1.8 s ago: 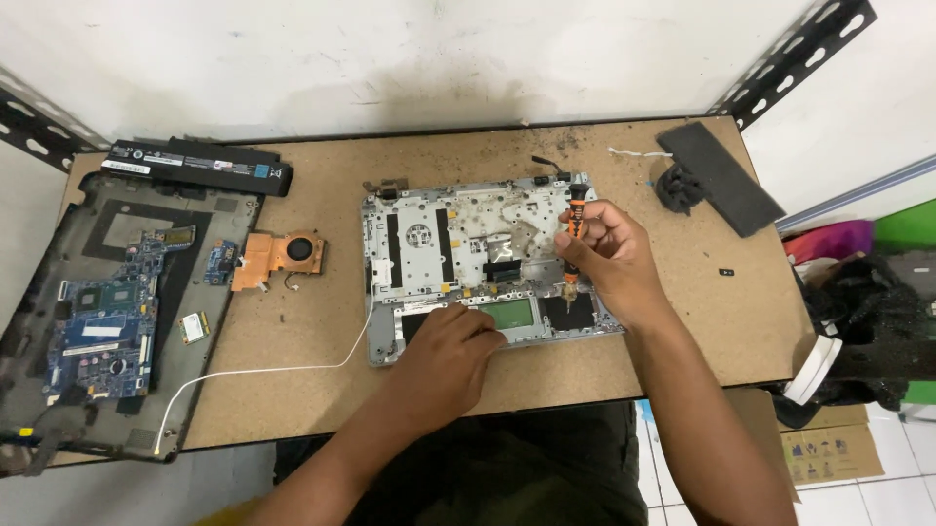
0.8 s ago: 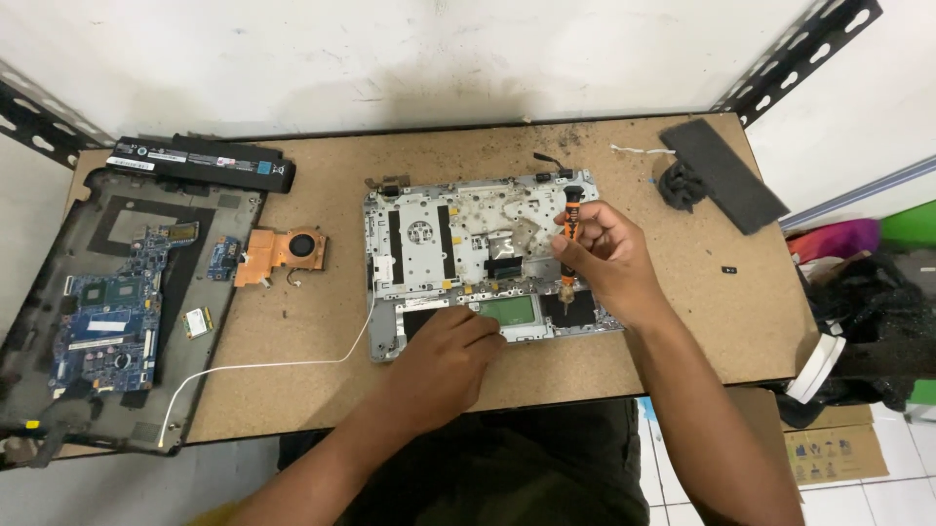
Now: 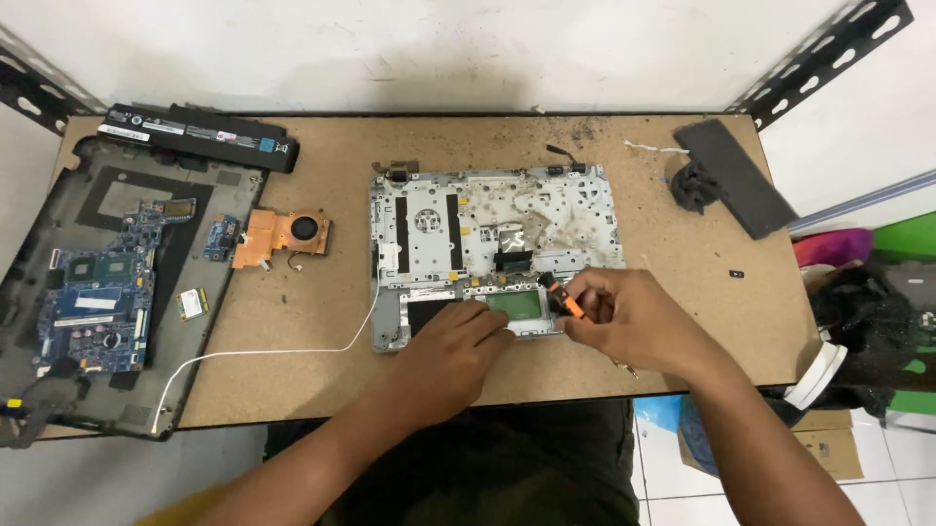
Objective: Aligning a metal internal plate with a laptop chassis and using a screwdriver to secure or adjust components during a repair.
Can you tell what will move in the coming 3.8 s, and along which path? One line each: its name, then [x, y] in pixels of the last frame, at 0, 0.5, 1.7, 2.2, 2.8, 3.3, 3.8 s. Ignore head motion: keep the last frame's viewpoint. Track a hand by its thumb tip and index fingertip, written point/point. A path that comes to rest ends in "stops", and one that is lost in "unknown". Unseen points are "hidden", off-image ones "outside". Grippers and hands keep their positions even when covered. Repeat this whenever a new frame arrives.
orange and black screwdriver: [572, 305] [575, 316] [564, 327] [563, 325] [563, 323] [554, 325] [551, 327]
left hand: [501, 342]/[510, 338] [500, 342]/[509, 341] [473, 342]/[490, 341] [460, 346]/[454, 334] [454, 351]/[461, 342] [472, 349]/[472, 334] outside
right hand: [569, 324]/[564, 309] [572, 339]/[573, 331] [558, 340]/[552, 331] [559, 337]/[551, 325] [560, 337]/[556, 325] [552, 339]/[547, 328] [539, 338]/[559, 351]

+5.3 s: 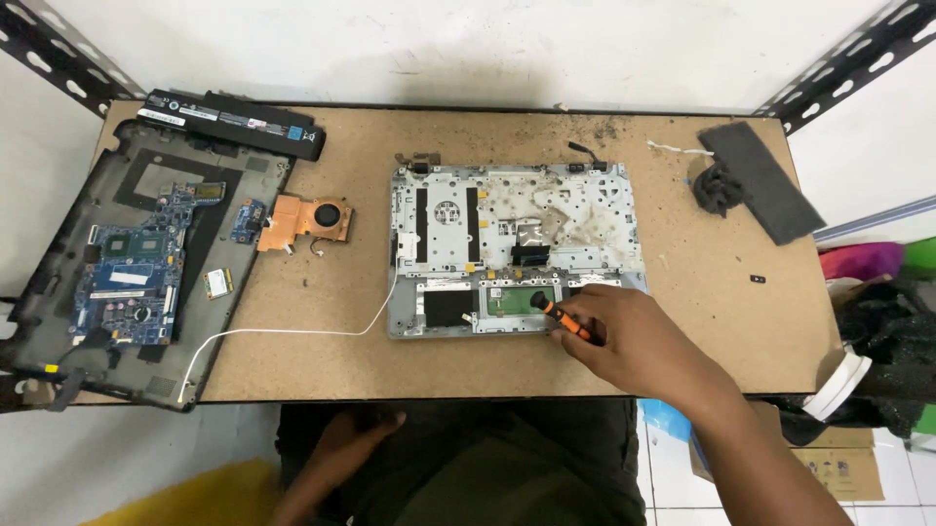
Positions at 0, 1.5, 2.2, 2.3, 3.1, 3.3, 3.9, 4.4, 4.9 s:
orange and black screwdriver: [569, 321] [571, 324] [633, 259] [628, 264] [625, 270] [623, 271] [626, 272] [604, 307] [590, 308]
left hand: [402, 416]/[391, 413] [373, 477]/[366, 415] [529, 419]/[531, 376] [542, 396]/[549, 349] [544, 325]/[552, 322] [545, 324]/[555, 321] [537, 325]/[554, 319] [541, 320]/[555, 315] [546, 325]/[555, 316]
right hand: [555, 332]/[589, 348] [558, 337]/[562, 343] [617, 257]/[612, 246] [609, 266]/[605, 250] [603, 275]/[606, 260] [596, 276]/[601, 262] [609, 269]/[610, 265] [579, 321]/[582, 303] [588, 318]/[594, 319]

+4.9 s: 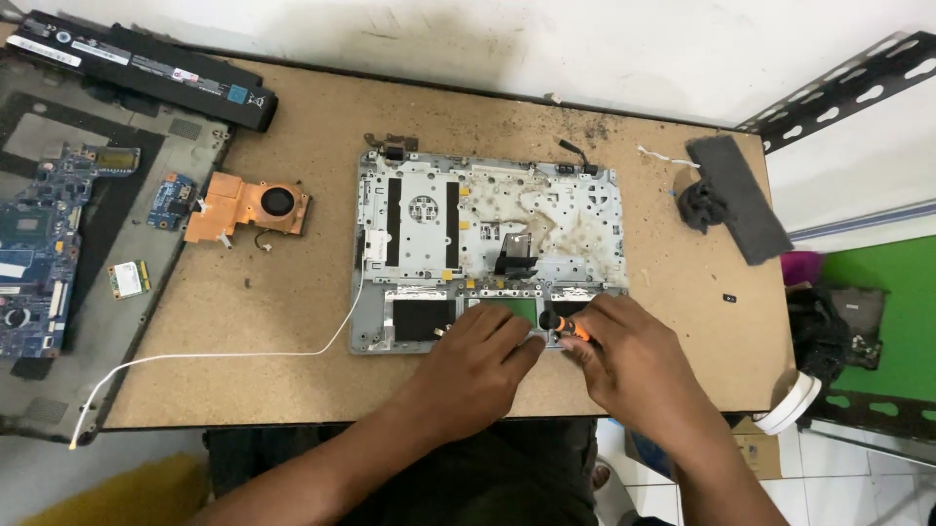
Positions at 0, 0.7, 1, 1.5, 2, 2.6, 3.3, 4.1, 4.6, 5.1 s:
orange and black screwdriver: [573, 329] [579, 326] [601, 315] [614, 307] [603, 314] [813, 319] [894, 345] [844, 288] [676, 315] [633, 330]
left hand: [529, 349]/[539, 339] [529, 348]/[535, 341] [532, 353]/[537, 342] [527, 352]/[536, 342] [528, 353]/[537, 342] [526, 351]/[539, 344] [525, 357]/[545, 345] [442, 362]/[447, 352] [535, 380]/[543, 347] [543, 353]/[554, 335]
right hand: [571, 340]/[577, 341] [592, 342]/[589, 348] [582, 330]/[587, 328] [589, 318]/[579, 303] [577, 325]/[573, 307] [830, 323]/[820, 305] [905, 348]/[911, 329] [839, 274]/[836, 274] [662, 327]/[670, 310] [622, 343]/[633, 325]

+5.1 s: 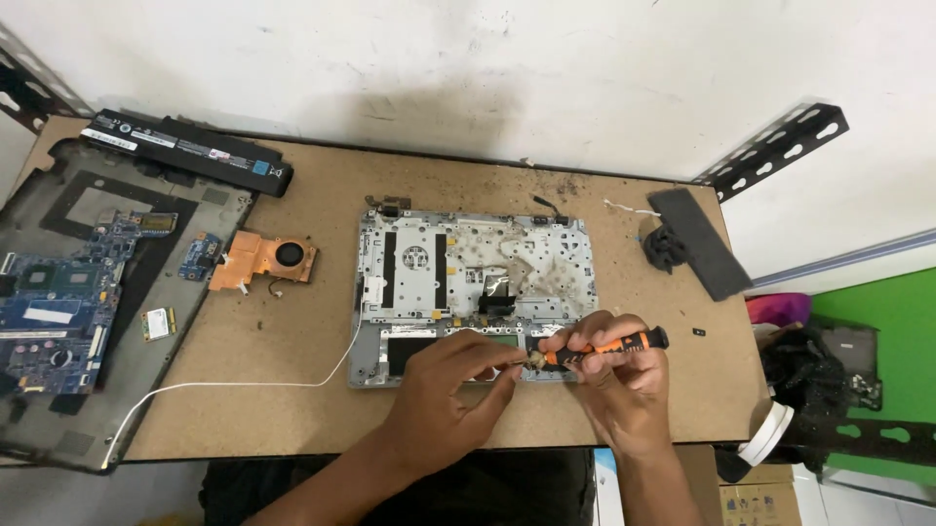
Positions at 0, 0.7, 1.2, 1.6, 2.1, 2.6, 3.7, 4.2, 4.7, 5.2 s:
orange and black screwdriver: [592, 349] [588, 356] [583, 356] [584, 355] [585, 357] [588, 359] [602, 366] [658, 336] [663, 324] [685, 348]
left hand: [517, 372]/[526, 356] [512, 378]/[520, 373] [508, 386]/[509, 397] [510, 390]/[518, 385] [512, 393]/[522, 390] [511, 387]/[516, 394] [500, 385]/[506, 375] [425, 407]/[436, 403] [104, 330]/[111, 321] [283, 464]/[294, 463]
right hand: [584, 361]/[592, 345] [579, 367]/[581, 352] [574, 366]/[576, 355] [575, 365]/[579, 353] [578, 365]/[579, 351] [580, 366]/[583, 355] [593, 374]/[600, 361] [677, 342]/[674, 319] [657, 338]/[667, 315] [683, 346]/[696, 347]

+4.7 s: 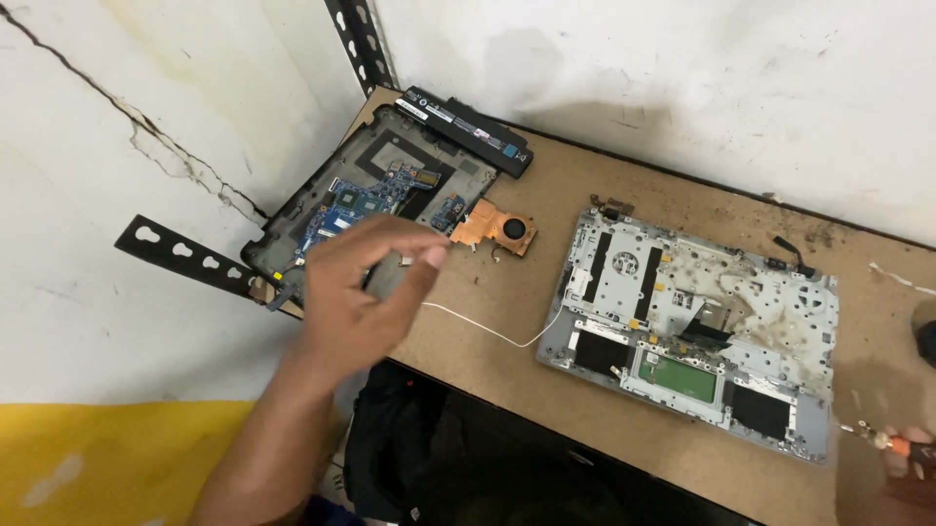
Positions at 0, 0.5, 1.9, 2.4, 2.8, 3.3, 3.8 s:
orange and black screwdriver: [899, 446] outside outside outside [917, 409] [894, 427] [796, 385]
left hand: [443, 254]/[449, 249] [555, 406]/[556, 409] [593, 376]/[600, 369] [571, 342]/[576, 338] [575, 385]/[582, 320] [571, 379]/[587, 332] [616, 377]/[612, 344]
right hand: [884, 459]/[910, 436] outside outside outside [890, 402]/[908, 391] [892, 415]/[890, 414] [789, 389]/[795, 382]

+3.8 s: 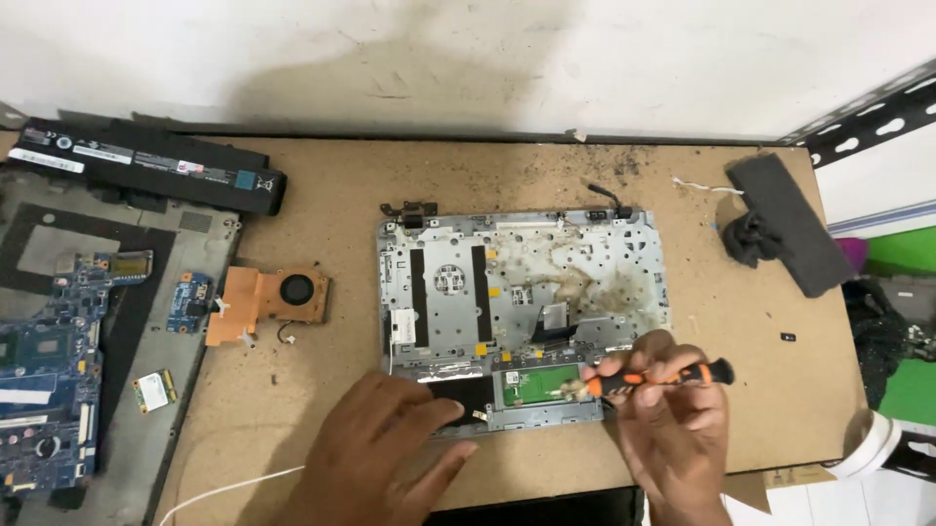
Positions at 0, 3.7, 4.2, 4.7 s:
blue laptop motherboard: [41, 377] [44, 367] [9, 359] outside
left hand: [475, 448]/[457, 412] [107, 323]/[54, 254] [36, 316]/outside [4, 310]/outside

